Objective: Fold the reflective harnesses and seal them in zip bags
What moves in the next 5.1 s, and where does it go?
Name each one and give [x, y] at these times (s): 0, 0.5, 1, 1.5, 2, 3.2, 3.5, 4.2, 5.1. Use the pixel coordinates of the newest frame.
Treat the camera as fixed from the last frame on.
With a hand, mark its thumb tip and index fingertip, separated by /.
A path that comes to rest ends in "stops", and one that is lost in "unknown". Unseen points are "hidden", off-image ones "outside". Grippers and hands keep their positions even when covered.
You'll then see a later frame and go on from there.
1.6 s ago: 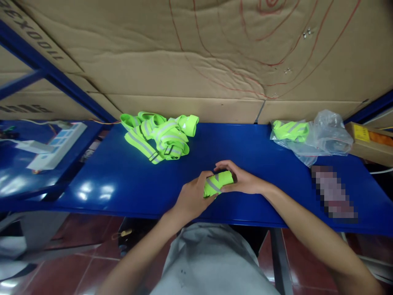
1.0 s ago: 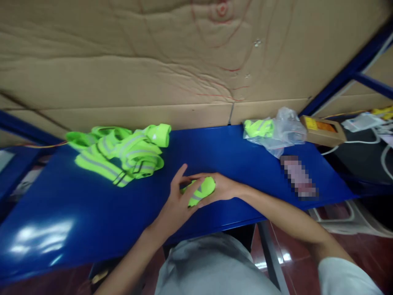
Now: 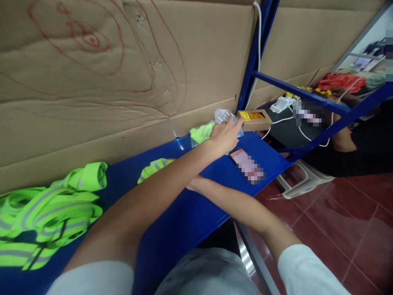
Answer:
neon green reflective harness: [155, 169] [157, 184] [164, 176] [165, 171] [151, 189] [143, 188] [148, 188] [141, 187] [138, 196]
clear plastic zip bag: [225, 120] [165, 127] [121, 179] [119, 179] [119, 185] [121, 193] [129, 196] [122, 191] [131, 199]
left hand: [234, 139]/[241, 121] [151, 143]/[149, 141] [145, 194]/[142, 194] [134, 191]/[151, 199] [135, 192]/[144, 182] [144, 200]/[150, 181] [150, 197]/[159, 183] [134, 195]/[144, 181] [142, 201]/[145, 184]
right hand: [159, 168]/[160, 165] [158, 193]/[156, 174] [156, 178]/[162, 168] [161, 170]/[164, 164] [146, 196]/[154, 179] [152, 175]/[151, 173] [155, 172]/[157, 172] [151, 179]/[156, 176] [150, 185]/[156, 178]

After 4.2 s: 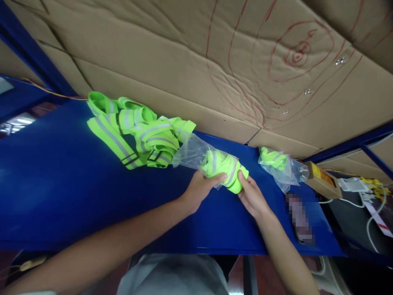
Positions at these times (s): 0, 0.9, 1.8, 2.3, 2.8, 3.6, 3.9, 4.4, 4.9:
neon green reflective harness: [225, 169] [218, 174] [215, 176] [213, 172] [209, 176] [225, 214] [214, 205] [210, 211] [211, 208]
clear plastic zip bag: [203, 158] [205, 170] [213, 177] [212, 173] [209, 177] [214, 216] [214, 199] [209, 208] [210, 205]
left hand: [230, 175]/[227, 166] [234, 184]/[228, 169] [236, 196]/[232, 196] [225, 194]/[241, 184] [219, 195]/[230, 185] unknown
right hand: [239, 170]/[232, 167] [235, 174]/[231, 169] [224, 185]/[235, 176] [229, 176]/[235, 181] [227, 185]/[234, 183] [246, 216]/[244, 202] [238, 192]/[240, 196] [236, 188]/[237, 191] [236, 183]/[237, 186]

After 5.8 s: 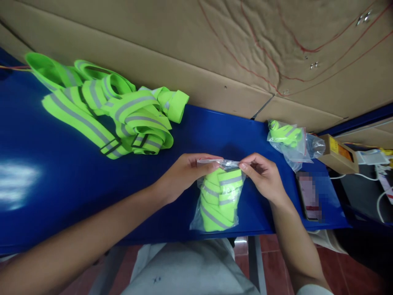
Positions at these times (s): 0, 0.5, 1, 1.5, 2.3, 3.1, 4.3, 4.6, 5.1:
neon green reflective harness: [220, 199] [219, 198] [219, 198] [220, 199] [222, 201] [225, 207] [217, 214] [216, 211] [213, 211]
clear plastic zip bag: [219, 197] [218, 195] [217, 196] [218, 197] [220, 199] [222, 205] [214, 213] [214, 209] [211, 209]
left hand: [222, 166]/[223, 160] [220, 160]/[222, 162] [220, 162]/[221, 163] [221, 165]/[223, 165] [223, 165]/[224, 166] [223, 167]/[223, 172] [222, 173]/[220, 176] stops
right hand: [239, 166]/[240, 168] [244, 164]/[245, 170] [241, 166]/[245, 170] [238, 167]/[238, 170] [232, 169]/[234, 172] [233, 172]/[232, 171] [224, 177]/[225, 179] [224, 176]/[225, 175] [225, 177]/[226, 180]

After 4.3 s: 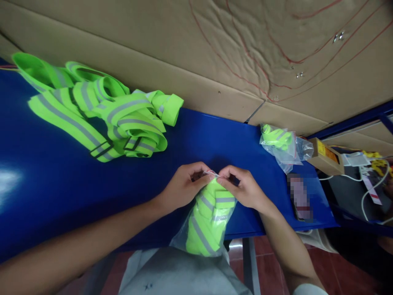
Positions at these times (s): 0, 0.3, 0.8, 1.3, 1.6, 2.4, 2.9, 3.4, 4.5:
neon green reflective harness: [211, 217] [210, 214] [207, 213] [208, 212] [206, 216] [212, 210] [205, 236] [204, 228] [189, 229]
clear plastic zip bag: [208, 216] [207, 212] [204, 212] [206, 211] [204, 214] [210, 209] [206, 234] [206, 226] [194, 228]
left hand: [216, 176]/[214, 179] [217, 176]/[215, 178] [214, 173]/[212, 177] [215, 173]/[213, 176] [216, 176]/[214, 179] [215, 175]/[217, 180] [227, 193]/[213, 207] [226, 192]/[224, 200] [224, 194]/[213, 207]
right hand: [218, 180]/[219, 181] [218, 179]/[218, 178] [218, 179]/[219, 182] [219, 179]/[221, 181] [217, 180]/[220, 183] [222, 176]/[221, 175] [221, 187]/[217, 187] [220, 182]/[220, 187] [224, 207]/[225, 200]

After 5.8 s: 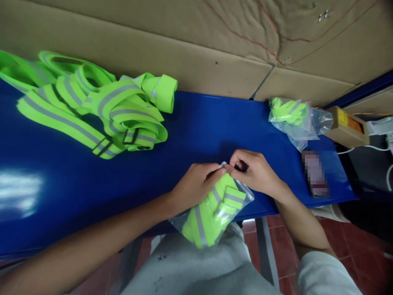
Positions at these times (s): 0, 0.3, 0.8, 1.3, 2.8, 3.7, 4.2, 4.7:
neon green reflective harness: [212, 211] [213, 211] [211, 211] [211, 206] [211, 196] [222, 151] [289, 108] [294, 105]
clear plastic zip bag: [213, 209] [213, 209] [211, 210] [211, 205] [209, 193] [222, 148] [290, 108] [297, 106]
left hand: [226, 170]/[215, 184] [226, 170]/[216, 184] [225, 170]/[216, 184] [221, 166]/[224, 169] [214, 149]/[212, 161] [225, 165]/[218, 143] [227, 164]/[223, 149] [228, 169]/[227, 169]
right hand: [226, 167]/[232, 170] [224, 169]/[230, 170] [226, 168]/[226, 167] [227, 160]/[227, 158] [228, 164]/[224, 161] [254, 133]/[244, 127] [295, 111]/[288, 114] [311, 120]/[311, 119]

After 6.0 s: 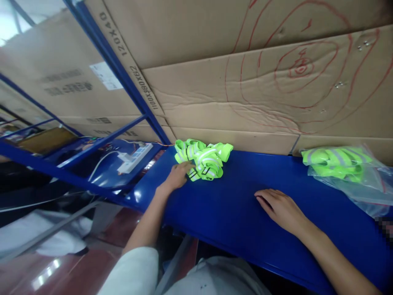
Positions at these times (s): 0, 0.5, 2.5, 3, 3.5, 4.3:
neon green reflective harness: [190, 157] [178, 164] [260, 191] [257, 210] [257, 212] [256, 207]
left hand: [186, 174]/[195, 163] [168, 148]/[164, 144] [213, 181]/[220, 177] [229, 208]/[231, 210] [240, 207]/[242, 193] [224, 189]/[221, 189]
right hand: [259, 198]/[254, 196] [255, 202]/[251, 202] [325, 177]/[324, 169] [337, 207]/[328, 204] [290, 240]/[272, 217] [259, 177]/[258, 171]

